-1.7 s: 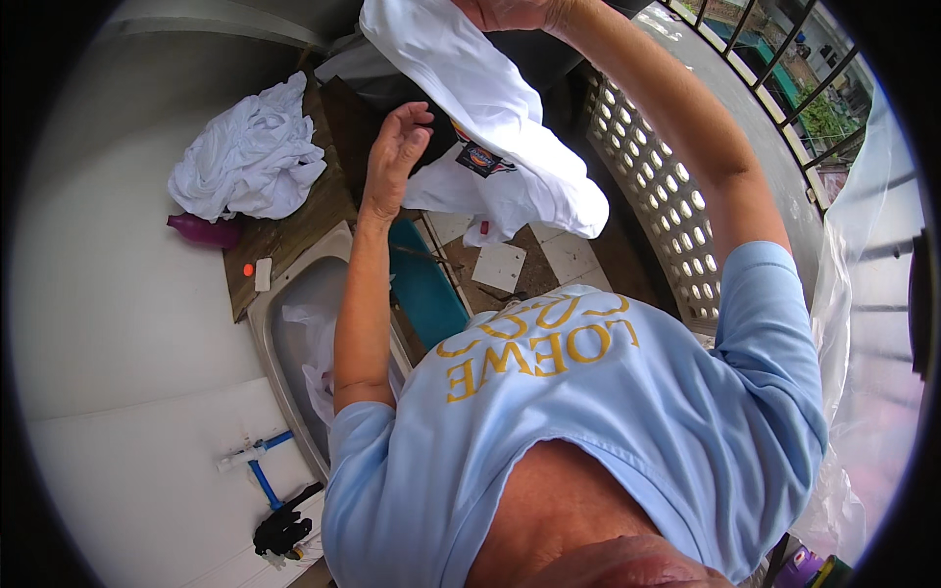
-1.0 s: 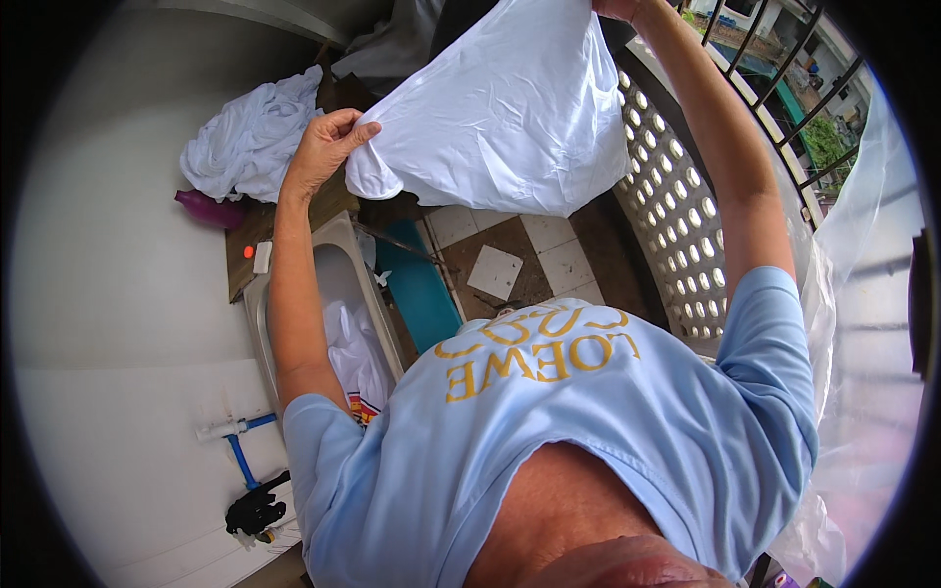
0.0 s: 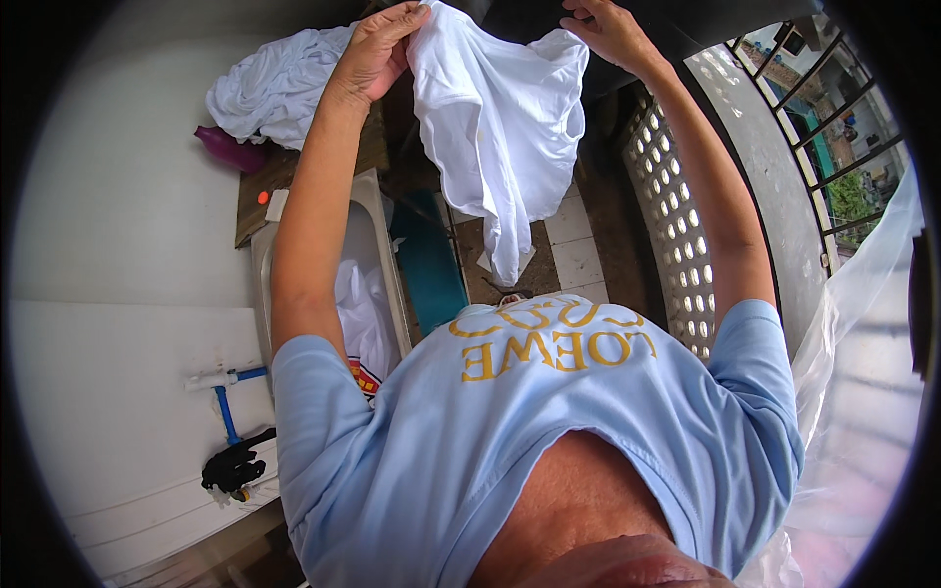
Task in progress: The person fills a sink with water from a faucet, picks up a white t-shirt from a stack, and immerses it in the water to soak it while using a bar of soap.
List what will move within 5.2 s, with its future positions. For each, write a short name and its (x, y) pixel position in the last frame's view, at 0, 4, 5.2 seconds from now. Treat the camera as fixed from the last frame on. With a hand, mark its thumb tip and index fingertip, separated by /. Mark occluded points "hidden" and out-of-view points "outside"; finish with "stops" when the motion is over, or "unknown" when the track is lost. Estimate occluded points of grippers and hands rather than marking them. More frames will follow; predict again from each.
white t-shirt with large logo: (497, 125) (407, 102) (523, 141)
left hand: (420, 11)/(435, 10) outside (470, 67)/(462, 48)
right hand: (562, 23)/(568, 9) (602, 108)/(599, 112) (561, 87)/(547, 88)

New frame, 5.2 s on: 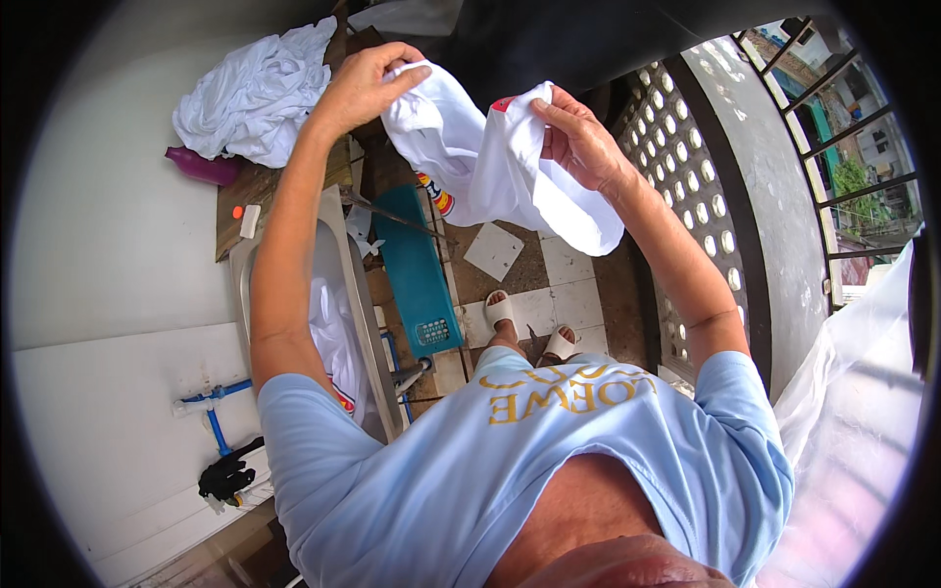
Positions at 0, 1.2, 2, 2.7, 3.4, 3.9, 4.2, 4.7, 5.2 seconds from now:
white t-shirt with large logo: (493, 162) (510, 141) (526, 91) (514, 96) (513, 89) (482, 119) (468, 134) (501, 195) (504, 189)
left hand: (432, 78)/(425, 53) (448, 211)/(441, 209) (301, 37)/(303, 31) (303, 13)/(311, 9) outside unknown
right hand: (538, 99)/(523, 100) outside (763, 72)/(747, 73) (765, 88)/(747, 101) (804, 113)/(788, 98) (629, 170)/(613, 162) (559, 156)/(505, 162) (504, 97)/(475, 123) (529, 141)/(529, 151)

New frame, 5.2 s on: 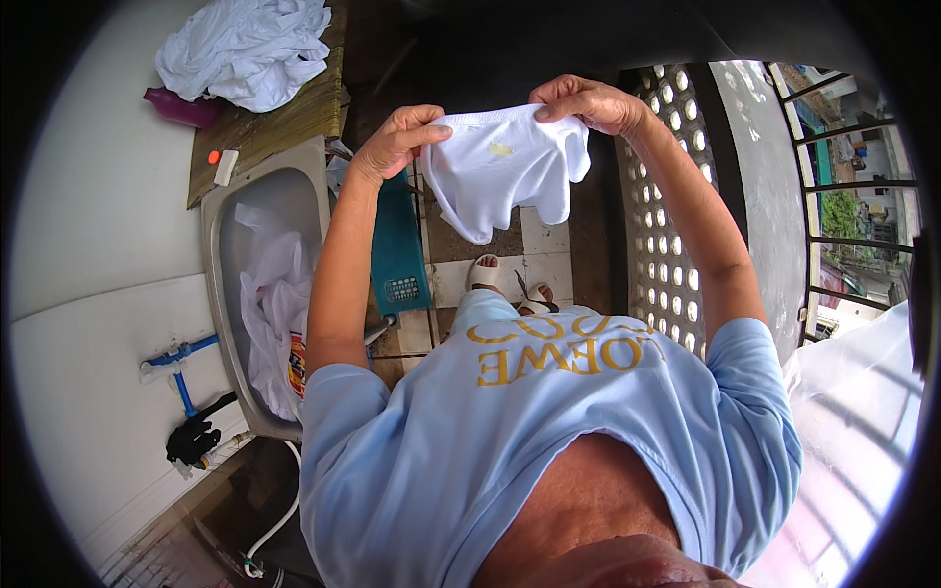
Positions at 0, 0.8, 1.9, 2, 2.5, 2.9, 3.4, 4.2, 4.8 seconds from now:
white t-shirt with large logo: (503, 165) (452, 157) (234, 236) (230, 248) (246, 264) (255, 274) (265, 263) (217, 293) (232, 301)
white bar of soap: (225, 168) (225, 168) (225, 168) (225, 168) (225, 168) (225, 168) (225, 168) (220, 178) (228, 256)
left hand: (446, 133)/(452, 132) (432, 146)/(453, 131) unknown
right hand: (539, 120)/(536, 129) (448, 85)/(448, 96) (168, 157)/(165, 177) (164, 184)/(161, 196) (218, 211)/(202, 204) (277, 262)/(254, 251) (280, 251)/(272, 248) (232, 166)/(213, 181) (229, 256)/(223, 264)

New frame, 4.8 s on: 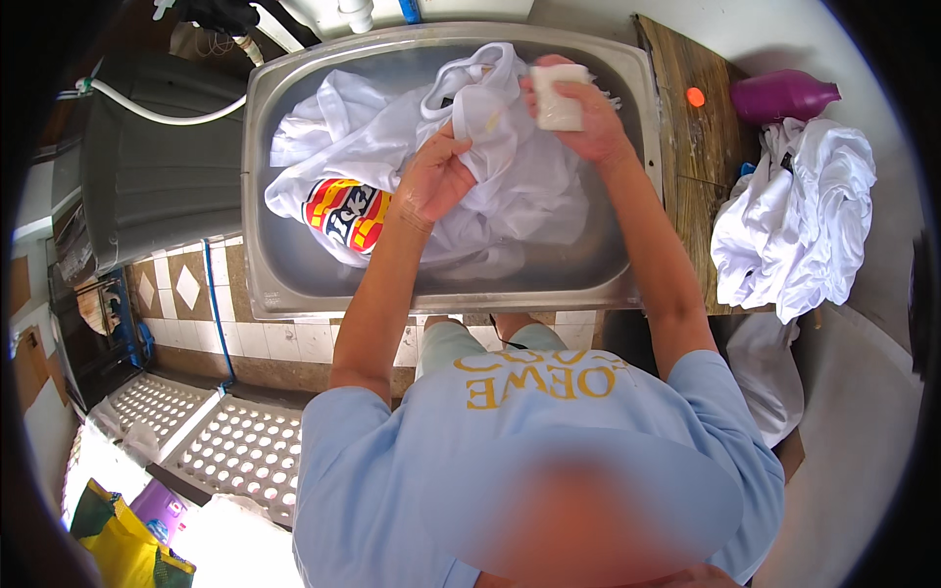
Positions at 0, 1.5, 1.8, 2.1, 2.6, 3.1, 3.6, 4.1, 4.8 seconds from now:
white t-shirt with large logo: (493, 154) (575, 330) stops
white bar of soap: (559, 97) (638, 69) (669, 100) stops
white t-shirt with small logo: hidden (820, 195) (820, 195) (828, 196) (887, 245) (835, 414) (750, 476) (714, 446) (661, 448)
left hand: (468, 140)/(487, 109) (308, 147)/(291, 122) (379, 112)/(377, 78) (503, 109)/(510, 86) (874, 215)/(881, 186) unknown
right hand: (555, 91)/(542, 67) (623, 88)/(640, 77) (764, 127)/(773, 119) (859, 165)/(866, 160) unknown

